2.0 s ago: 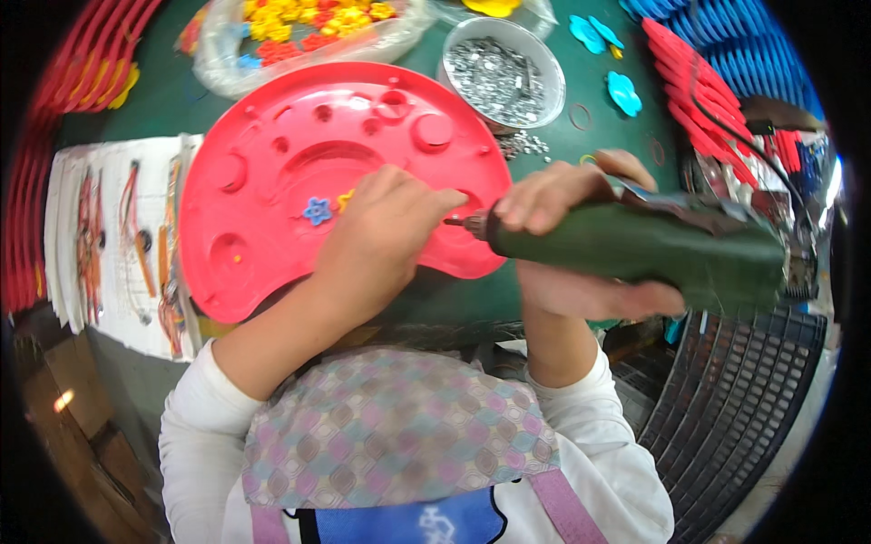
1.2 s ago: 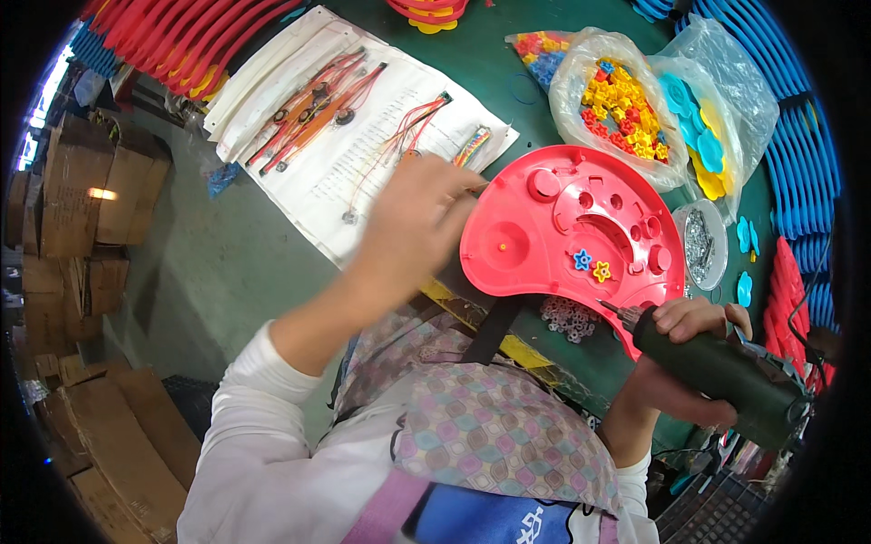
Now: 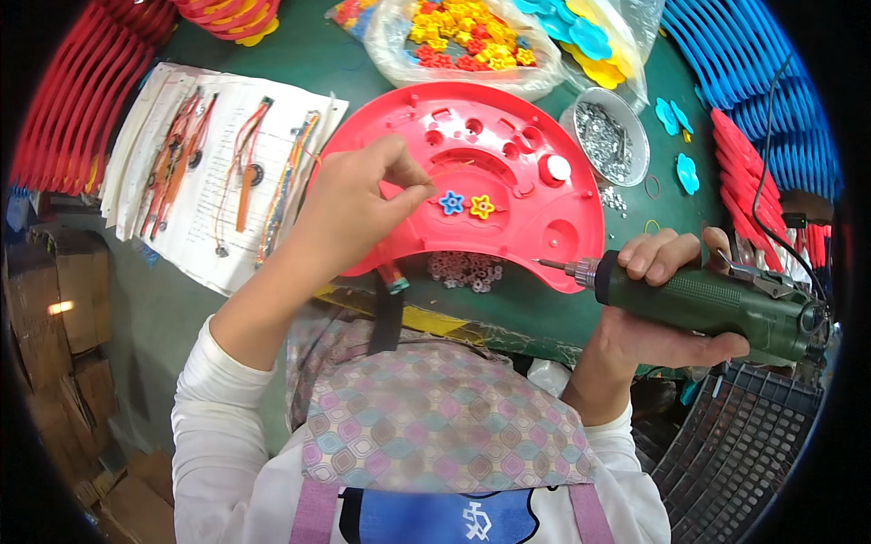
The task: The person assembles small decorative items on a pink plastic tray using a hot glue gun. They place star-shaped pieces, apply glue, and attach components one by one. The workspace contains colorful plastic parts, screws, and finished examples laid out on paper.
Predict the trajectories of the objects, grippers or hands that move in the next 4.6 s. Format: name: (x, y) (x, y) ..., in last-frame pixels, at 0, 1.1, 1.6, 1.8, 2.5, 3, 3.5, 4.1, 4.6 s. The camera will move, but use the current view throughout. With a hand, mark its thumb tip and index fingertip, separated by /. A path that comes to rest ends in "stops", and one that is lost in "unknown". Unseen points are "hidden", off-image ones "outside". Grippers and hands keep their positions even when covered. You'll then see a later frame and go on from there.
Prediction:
green electric screwdriver: (701, 302) (618, 210) (637, 261) (595, 304) (586, 325) (631, 319) (661, 304) (670, 259) (651, 218)
orange circuit board with wires and speaker: hidden (471, 209) (483, 209) (485, 205) (475, 199) (479, 199) (479, 199) (486, 205) (491, 209)
left hand: (425, 193)/(409, 178) (453, 214)/(457, 203) (458, 209)/(458, 198) (460, 206)/(460, 193) (443, 233)/(444, 214) (445, 267)/(454, 249) (479, 263)/(484, 250) (481, 212)/(483, 198) (479, 215)/(481, 203)
right hand: (742, 372)/(710, 214) (608, 258)/(538, 126) (693, 345)/(622, 165) (609, 384)/(556, 210) (578, 389)/(541, 223) (658, 395)/(628, 234) (697, 385)/(670, 217) (695, 316)/(647, 170) (639, 247)/(580, 145)

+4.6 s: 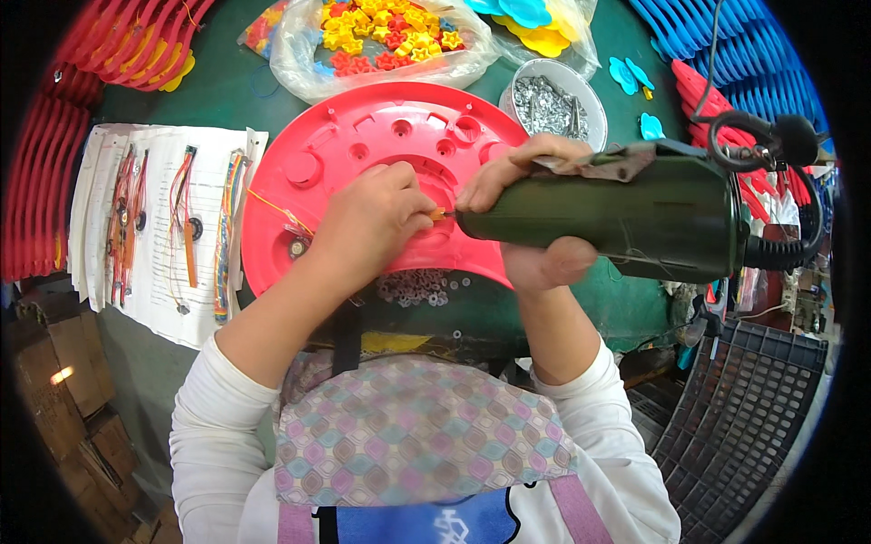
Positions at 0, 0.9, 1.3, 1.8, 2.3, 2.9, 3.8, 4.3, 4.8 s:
green electric screwdriver: (606, 215) (592, 340) (552, 321) (605, 318) (567, 312) (617, 305) (499, 167) (544, 158) (539, 193)
orange circuit board with wires and speaker: (433, 215) (421, 207) (407, 214) stops
left hand: (424, 222)/(423, 210) (422, 222)/(423, 198) (392, 264)/(386, 251) (401, 281)/(400, 265) (387, 272)/(390, 257) (406, 279)/(403, 267) (373, 210)/(376, 192) (319, 238)/(343, 198) (358, 200)/(344, 181)
right hand: (588, 262)/(513, 133) (610, 410)/(556, 253) (568, 387)/(484, 228) (672, 402)/(594, 200) (592, 380)/(497, 211) (683, 391)/(604, 194) (418, 259)/(387, 121) (666, 220)/(452, 72) (531, 231)/(458, 106)

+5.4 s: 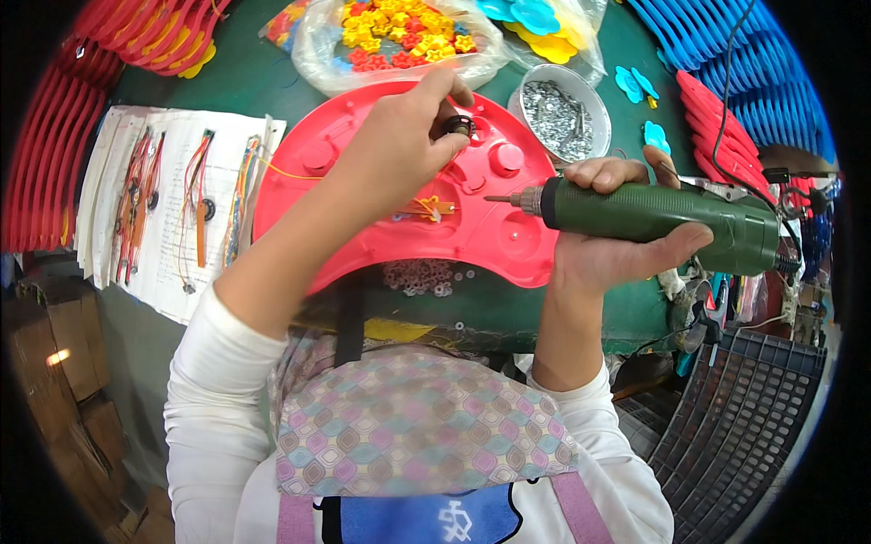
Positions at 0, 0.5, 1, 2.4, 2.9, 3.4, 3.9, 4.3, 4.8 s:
green electric screwdriver: (653, 220) (685, 252) (680, 241) (389, 195) (336, 172) (661, 218) (697, 206) (664, 152) (697, 193)
left hand: (460, 135)/(456, 116) (468, 135)/(473, 123) (468, 146)/(474, 127) (298, 222)/(274, 183) (302, 223)/(276, 182) (345, 239)/(345, 198) (535, 103)/(536, 96) (524, 149)/(525, 147) (525, 158)/(535, 142)
right hand: (715, 264)/(645, 141) (727, 289)/(689, 186) (692, 244)/(665, 191) (334, 250)/(328, 133) (266, 270)/(270, 168) (741, 255)/(656, 138) (725, 223)/(693, 140) (672, 154)/(632, 105) (736, 245)/(692, 129)

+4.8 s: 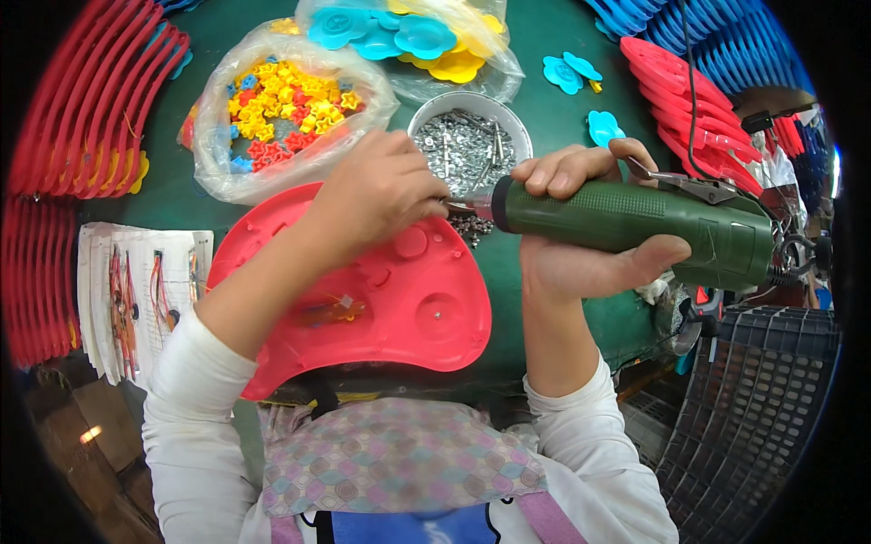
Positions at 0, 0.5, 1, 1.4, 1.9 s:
green electric screwdriver: (633, 222) (552, 214) (538, 193) (512, 171) (538, 173)
left hand: (435, 211)/(441, 192) (371, 239)/(359, 225) (367, 230)/(359, 222) (369, 230)/(363, 222) (372, 223)/(382, 212)
right hand: (697, 278)/(616, 134) (644, 282)/(508, 116) (577, 215)/(484, 112) (513, 209)/(440, 117) (580, 177)/(491, 99)

